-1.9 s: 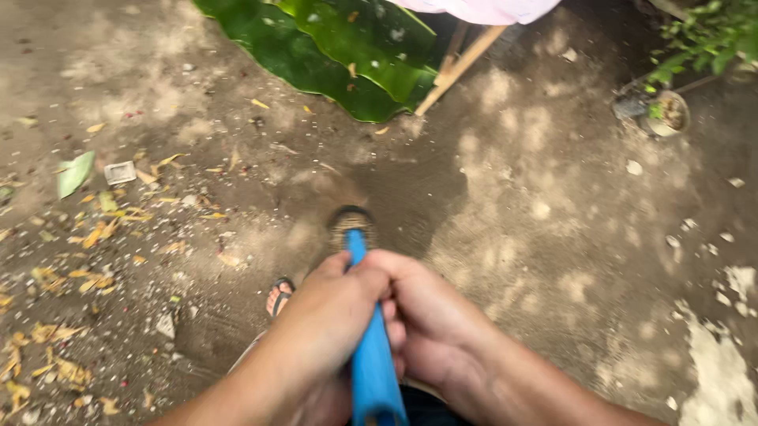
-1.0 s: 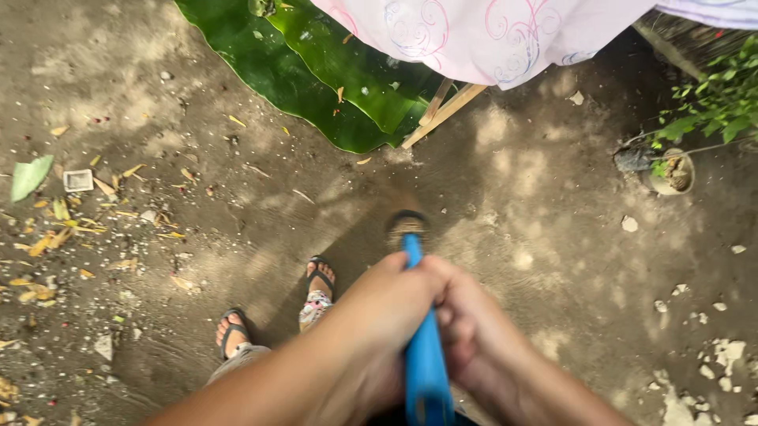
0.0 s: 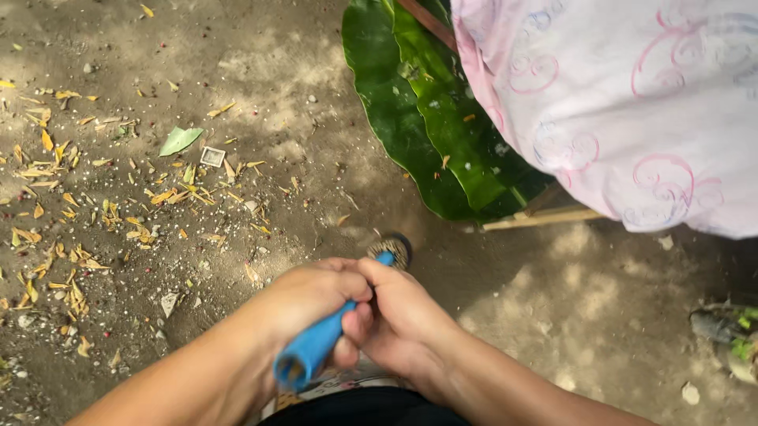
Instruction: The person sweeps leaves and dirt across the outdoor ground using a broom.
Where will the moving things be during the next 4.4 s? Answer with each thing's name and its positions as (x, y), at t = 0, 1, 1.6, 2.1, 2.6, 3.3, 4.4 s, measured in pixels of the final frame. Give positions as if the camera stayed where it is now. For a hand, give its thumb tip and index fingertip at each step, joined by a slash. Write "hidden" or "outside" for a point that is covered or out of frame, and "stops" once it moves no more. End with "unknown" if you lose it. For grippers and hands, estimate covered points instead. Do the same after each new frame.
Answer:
stick broom with blue handle: (385, 259) (424, 172) (388, 182) (352, 152) (307, 226) (152, 258) (117, 236)
dry yellow leaves and debris: (95, 207) (95, 207) (95, 207) (95, 207) (95, 207) outside outside
left hand: (366, 293)/(373, 284) (431, 183)/(428, 190) (392, 213)/(391, 212) (369, 167)/(374, 173) (276, 251)/(275, 256) (101, 328)/(118, 321) (132, 260)/(146, 274)
right hand: (354, 269)/(337, 278) (409, 178)/(407, 186) (366, 203)/(360, 218) (347, 163)/(345, 180) (279, 235)/(261, 253) (117, 299)/(91, 309) (115, 251)/(99, 269)

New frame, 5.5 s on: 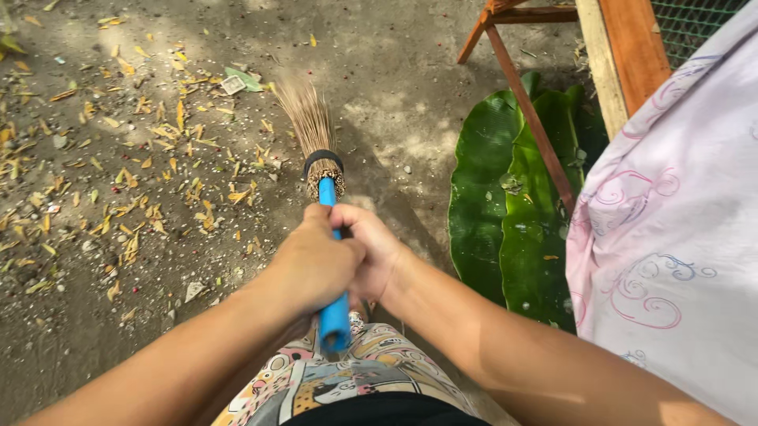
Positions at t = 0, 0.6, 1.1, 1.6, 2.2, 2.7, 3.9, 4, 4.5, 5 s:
stick broom with blue handle: (327, 189) (354, 173) (374, 33) outside (337, 72) (443, 233) (325, 117) (308, 91) (335, 279) (273, 139)
dry yellow leaves and debris: (136, 160) (136, 160) (136, 160) (136, 160) (136, 160) (136, 160) (152, 74) (136, 78) (110, 124) (101, 129)
left hand: (359, 246)/(337, 224) (367, 155)/(366, 166) (360, 58)/(371, 67) outside (417, 98)/(422, 107) (519, 195)/(528, 198) (400, 124)/(404, 133) (387, 125)/(379, 127) (415, 222)/(427, 226) (367, 193)/(351, 186)
right hand: (323, 216)/(310, 231) (367, 147)/(353, 155) (355, 51)/(343, 54) (380, 8)/(365, 11) (370, 71)/(351, 59) (509, 235)/(491, 230) (377, 148)/(368, 147) (362, 131)/(353, 135) (397, 259)/(389, 271) (336, 185)/(322, 192)

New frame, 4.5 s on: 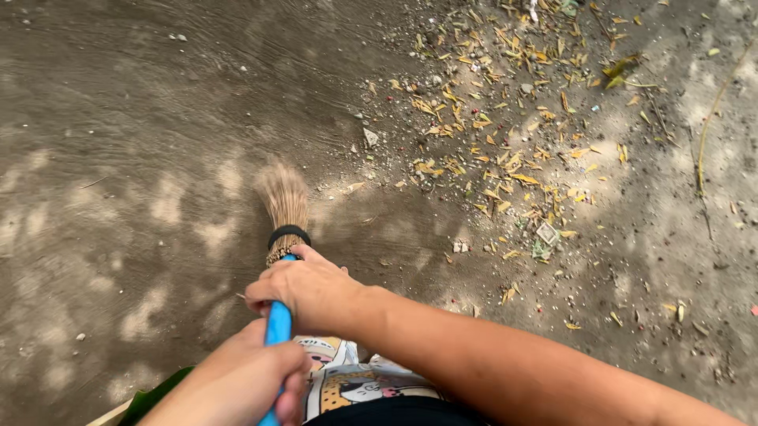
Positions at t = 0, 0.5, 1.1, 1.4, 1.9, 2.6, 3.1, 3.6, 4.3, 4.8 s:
stick broom with blue handle: (288, 254) (446, 248) (372, 201) (439, 188) (403, 132) (393, 77) (531, 82) outside outside outside
dry yellow leaves and debris: (497, 118) (490, 111) (476, 86) (505, 52) outside outside outside outside outside outside
left hand: (304, 363)/(296, 375) (350, 323)/(367, 307) (357, 270)/(355, 266) (348, 248)/(369, 243) (400, 191)/(401, 187) (418, 146)/(409, 137) (485, 107)/(487, 107) (372, 30)/(368, 39) outside/(381, 1) outside/(419, 5)
right hand: (279, 325)/(270, 311) (383, 291)/(383, 273) (347, 245)/(339, 237) (386, 229)/(385, 222) (384, 187)/(376, 177) (383, 146)/(373, 129) (479, 128)/(476, 121) (342, 32)/(323, 17) (378, 12)/(371, 0) (409, 32)/(404, 26)

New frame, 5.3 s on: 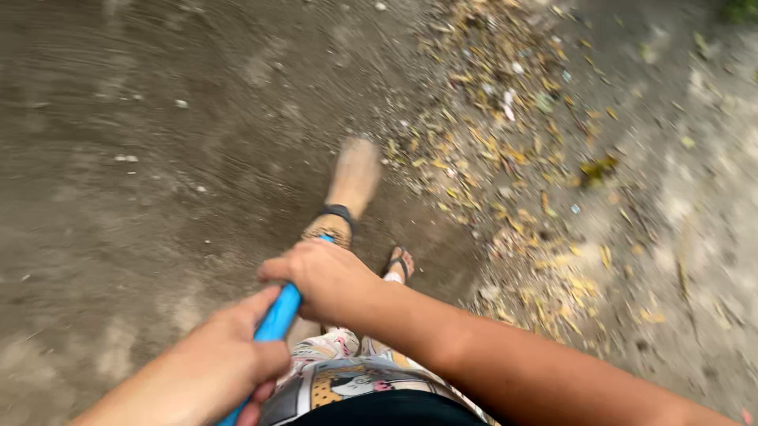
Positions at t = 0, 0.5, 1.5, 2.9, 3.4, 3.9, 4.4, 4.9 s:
stick broom with blue handle: (326, 238) (508, 233) (541, 178) (381, 14) (522, 34) outside outside outside
dry yellow leaves and debris: (503, 160) (567, 102) (602, 58) outside outside outside outside outside
left hand: (286, 372)/(304, 308) (461, 284)/(466, 276) (494, 225)/(505, 214) (377, 88)/(367, 93) (457, 38)/(461, 47) (404, 8)/(396, 15) outside/(440, 10) outside
right hand: (290, 308)/(271, 283) (451, 265)/(452, 261) (478, 219)/(479, 215) (367, 51)/(355, 39) (461, 70)/(460, 63) (372, 22)/(365, 9) (439, 25)/(441, 15) (434, 5)/outside

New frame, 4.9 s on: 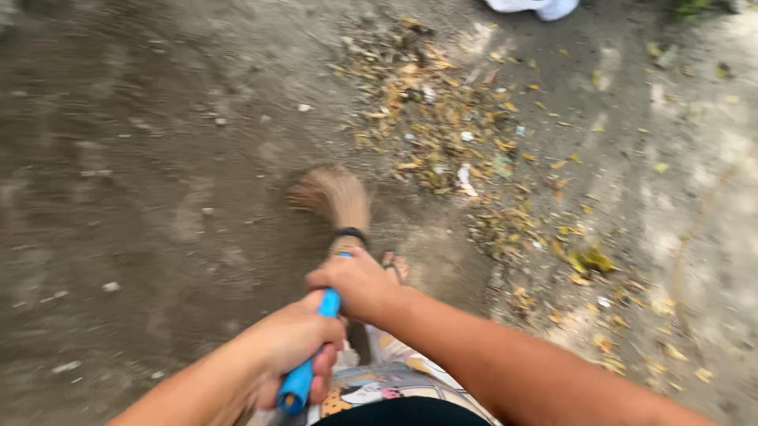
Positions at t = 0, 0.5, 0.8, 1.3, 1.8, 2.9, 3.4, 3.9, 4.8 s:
stick broom with blue handle: (346, 252) (460, 203) (329, 165) (494, 142) (210, 25) outside outside outside outside
dry yellow leaves and debris: (474, 166) (527, 103) (509, 82) (497, 16) outside outside outside outside outside
left hand: (343, 340)/(344, 321) (370, 307)/(392, 265) (347, 253)/(342, 233) (395, 172)/(420, 160) (220, 103)/(223, 97) (357, 15)/(363, 19) outside/(420, 9) outside outside
right hand: (325, 304)/(315, 294) (396, 262)/(395, 250) (317, 236)/(300, 215) (426, 181)/(428, 173) (200, 96)/(174, 69) (343, 48)/(336, 31) (431, 27)/(431, 23) outside outside

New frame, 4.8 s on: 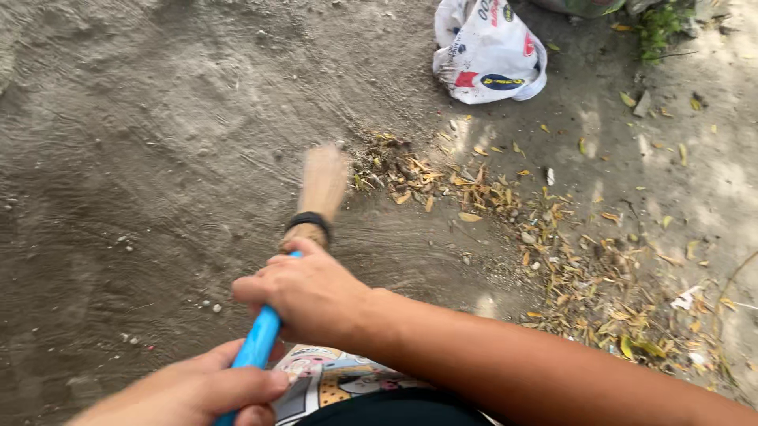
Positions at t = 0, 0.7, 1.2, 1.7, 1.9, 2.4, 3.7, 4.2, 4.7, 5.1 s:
stick broom with blue handle: (300, 248) (420, 255) (214, 247) (453, 254) (503, 260) (288, 237) (487, 258) (370, 183) (484, 206) (610, 210)
dry yellow leaves and debris: (545, 243) (534, 232) (461, 212) (569, 261) (612, 267) (539, 215) (587, 255) (598, 221) (658, 185) (752, 194)
left hand: (285, 371)/(284, 376) (340, 340)/(333, 337) (194, 382)/(184, 374) (416, 323)/(410, 322) (452, 317)/(454, 311) (256, 387)/(269, 318) (445, 322)/(447, 316) (365, 296)/(364, 240) (477, 260)/(474, 255) (565, 258)/(566, 253)
right hand: (273, 326)/(268, 308) (368, 301)/(358, 287) (193, 318)/(183, 301) (415, 292)/(411, 282) (454, 293)/(452, 281) (270, 311)/(239, 281) (452, 298)/(455, 290) (348, 240)/(348, 226) (458, 243)/(458, 236) (559, 244)/(558, 241)

